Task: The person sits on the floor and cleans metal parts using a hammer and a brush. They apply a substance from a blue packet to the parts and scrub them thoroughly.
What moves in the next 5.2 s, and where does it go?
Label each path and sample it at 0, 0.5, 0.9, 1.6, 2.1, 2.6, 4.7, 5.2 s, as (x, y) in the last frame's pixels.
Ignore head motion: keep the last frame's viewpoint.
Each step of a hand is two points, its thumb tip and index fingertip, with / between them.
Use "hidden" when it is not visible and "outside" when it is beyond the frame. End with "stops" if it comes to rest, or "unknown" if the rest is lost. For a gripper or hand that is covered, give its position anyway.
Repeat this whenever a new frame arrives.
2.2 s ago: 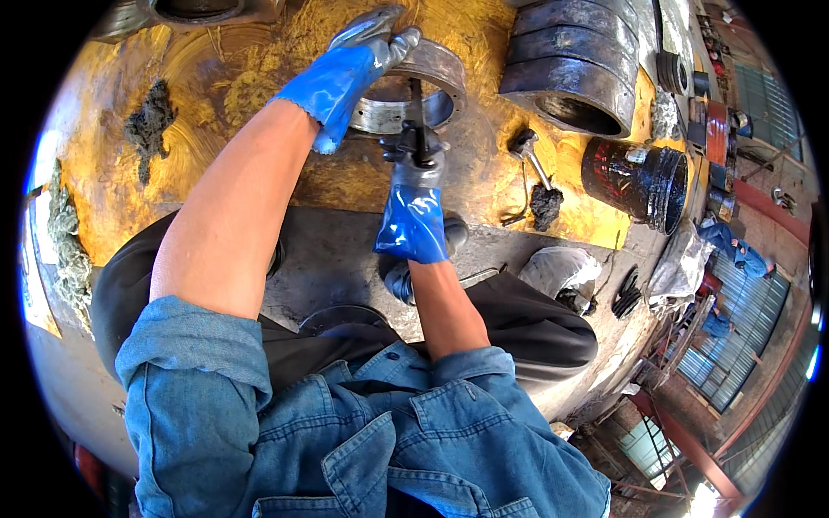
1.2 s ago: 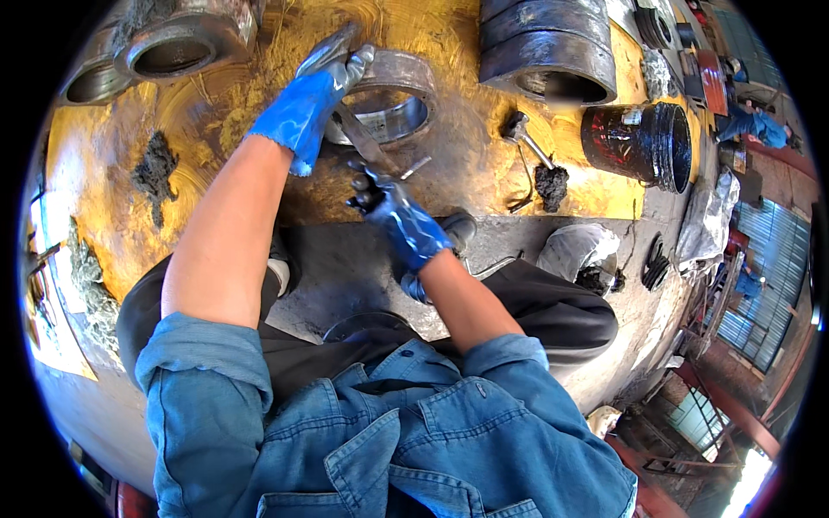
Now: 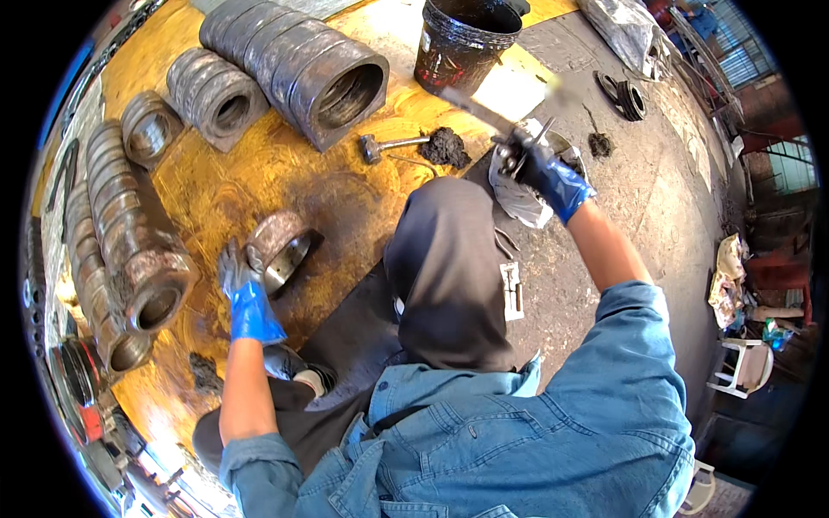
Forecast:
steel bearing ring: (280, 251) (289, 229) (293, 226) (278, 231) (288, 231) (269, 257) hidden (103, 449)
flat metal scraper: (482, 114) (445, 143) (449, 162) (454, 148) (472, 197) (463, 214) hidden hidden
blue and black rubber glove: hidden hidden hidden hidden hidden hidden (255, 257) (273, 240)
left hand: (251, 249)/(231, 239) (250, 246)/(233, 237) (253, 244)/(238, 235) (257, 248)/(238, 240) (260, 246)/(242, 238) (263, 232)/(246, 225) unknown
right hand: (516, 129)/(501, 133) (453, 158)/(455, 149) (448, 204)/(448, 200) (471, 165)/(464, 167) (474, 217)/(466, 222) (493, 217)/(488, 224) (234, 134)/(244, 145) (279, 115)/(284, 115)

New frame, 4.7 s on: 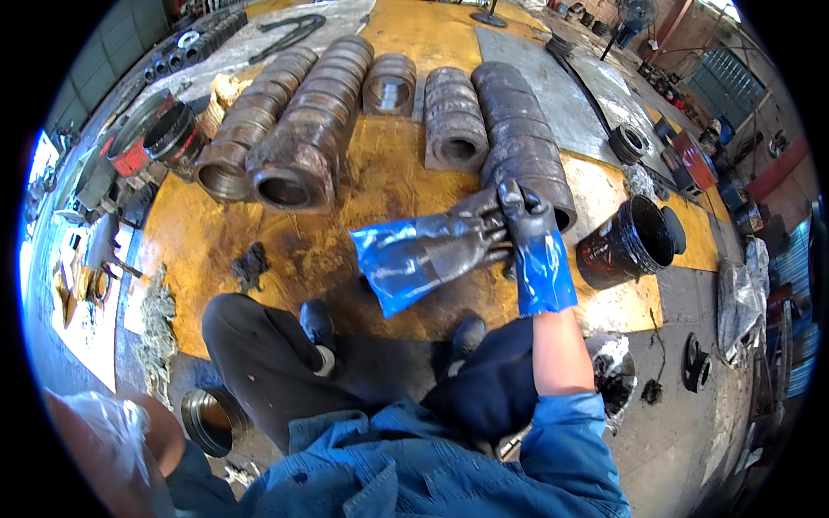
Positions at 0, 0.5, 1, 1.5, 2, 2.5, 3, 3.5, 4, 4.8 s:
blue and black rubber glove: (434, 256) (444, 259) (459, 230) (464, 223) (449, 219) (455, 237) (448, 236) (447, 239) (448, 242) (441, 241)
right hand: (504, 187)/(495, 196) (522, 202)/(522, 204) (522, 192)/(521, 193) (541, 185)/(536, 189) (534, 193)/(525, 189) (545, 197)/(541, 198) (538, 191)/(533, 192) stops

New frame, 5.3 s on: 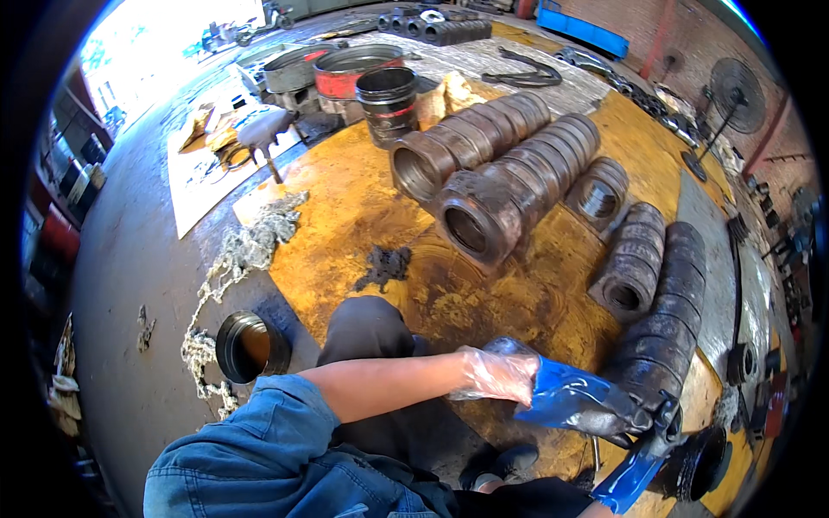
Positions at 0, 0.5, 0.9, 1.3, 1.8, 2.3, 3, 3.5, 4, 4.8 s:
steel bearing ring: (512, 352) (512, 352) (512, 352) (512, 352) (508, 364) (506, 358) (514, 360) (528, 370) (510, 359) (518, 352)
dark greasy rag: (385, 265) (385, 265) (385, 265) (385, 265) (385, 265) (391, 259) (495, 312) (500, 346) (475, 340) (486, 335)
blue and black rubber glove: (579, 400) (551, 401) (549, 407) (538, 397) hidden hidden hidden hidden hidden hidden
left hand: (532, 401)/(549, 395) (567, 392)/(597, 402) (554, 388)/(577, 398) (535, 375)/(555, 383) (425, 219)/(427, 201) (387, 253)/(391, 255) (480, 314)/(494, 314) (517, 367)/(521, 352) (482, 341)/(487, 333) (489, 336)/(496, 329)
right hand: (667, 406)/(663, 394) (641, 398)/(632, 395) (651, 404)/(634, 395) (634, 390)/(613, 375) (548, 340)/(549, 338) (531, 355)/(538, 347) (559, 354)/(560, 351) (562, 359)/(561, 354) (556, 356)/(557, 356) (556, 353)/(556, 354)

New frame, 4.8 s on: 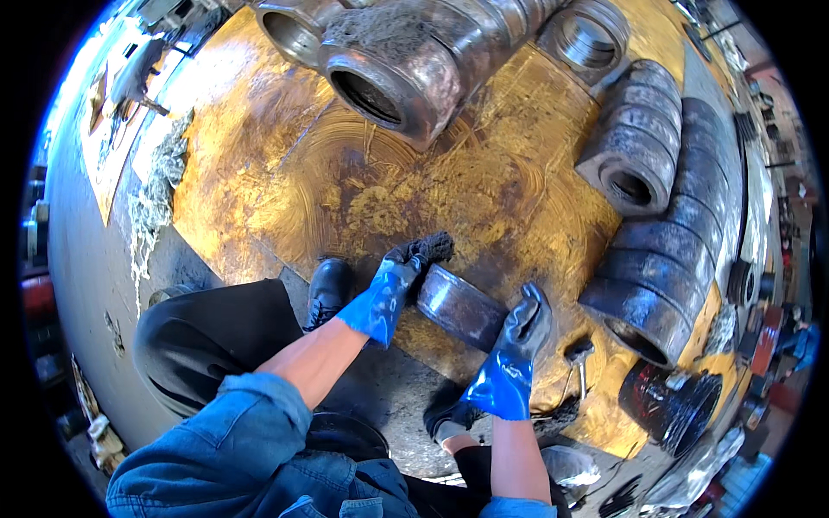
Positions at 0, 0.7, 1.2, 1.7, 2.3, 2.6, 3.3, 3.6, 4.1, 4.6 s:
steel bearing ring: (464, 308) (512, 367) (449, 302) (567, 408) (542, 467) (542, 467) (507, 362) (490, 331) (516, 340) (508, 334)
dark greasy rag: (429, 249) (476, 300) (487, 291) (481, 312) (566, 283) (580, 283) (546, 326) (488, 300) (527, 323) (504, 311)
left hand: (432, 253)/(444, 239) (471, 328)/(489, 302) (534, 346)/(535, 342) (470, 320)/(482, 310) (557, 245)/(570, 243) (584, 270)/(608, 281) (495, 285)/(510, 261) (470, 275)/(479, 265) (475, 281)/(482, 267) (480, 278)/(488, 262)
right hand: (531, 295)/(533, 286) (607, 343)/(595, 316) (612, 364)/(610, 332) (587, 381)/(583, 358) (588, 362)/(580, 332) (601, 370)/(581, 326) (516, 348)/(541, 333) (470, 328)/(506, 313) (530, 341)/(530, 328) (500, 336)/(518, 322)

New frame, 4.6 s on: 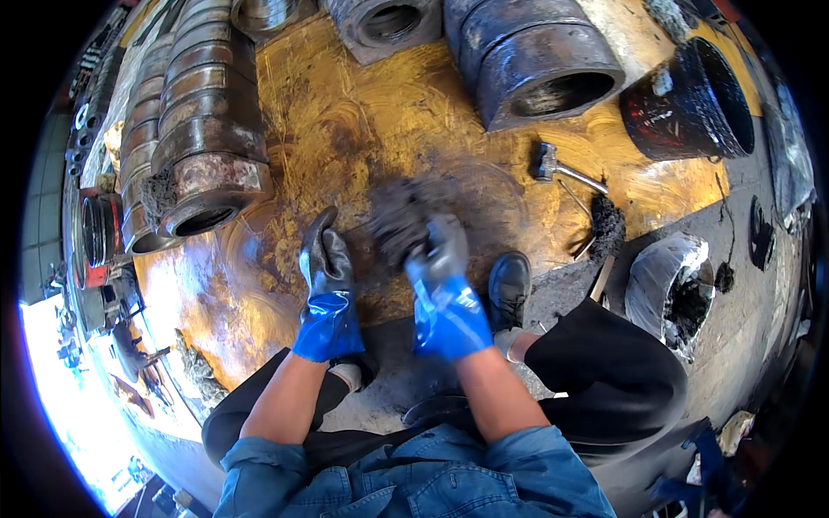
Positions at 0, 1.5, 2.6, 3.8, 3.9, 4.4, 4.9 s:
steel bearing ring: (382, 243) (386, 243) (290, 303) (325, 273) (303, 278) (311, 271) (297, 257)
dark greasy rag: (404, 220) (454, 195) (371, 246) (320, 244) (347, 252) (312, 257) (308, 167)
left hand: (331, 232)/(330, 214) (326, 235)/(327, 220) (398, 248)/(381, 233) (305, 242)/(311, 229) (323, 252)/(320, 236) (310, 252)/(310, 246) (310, 170)/(301, 164)
right hand: (415, 242)/(415, 217) (448, 203)/(440, 194) (391, 206)/(395, 183) (399, 193)/(393, 184) (374, 207)/(382, 198) (368, 217)/(376, 212) (381, 192)/(386, 216)

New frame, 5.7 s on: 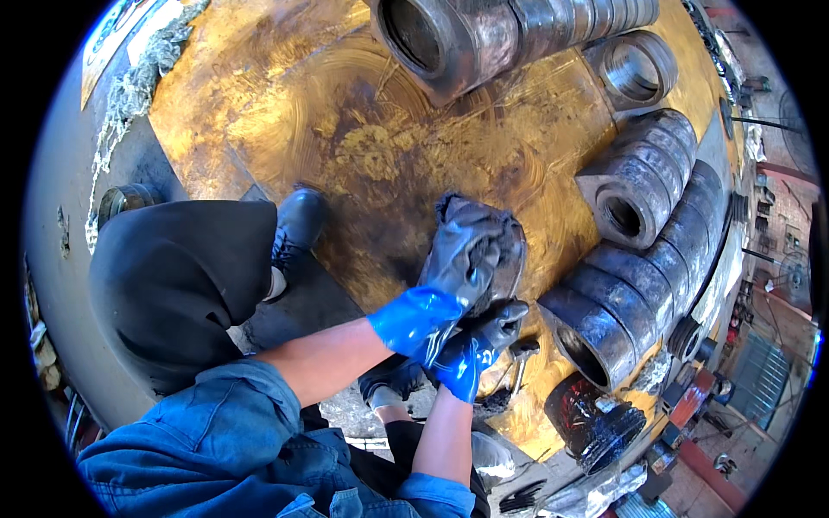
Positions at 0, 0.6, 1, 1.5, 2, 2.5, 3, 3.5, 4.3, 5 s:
dark greasy rag: (469, 227) (484, 203) (460, 186) (447, 197) (457, 182) (449, 195) (436, 216) (428, 245) (436, 204) (430, 166)
left hand: (475, 276)/(479, 274) (487, 189)/(491, 185) (465, 176)/(470, 176) (449, 204)/(447, 195) (461, 186)/(456, 180) (447, 199)/(451, 183) (433, 221)/(438, 205) (421, 281)/(423, 274) (434, 200)/(437, 185) (433, 136)/(437, 127)

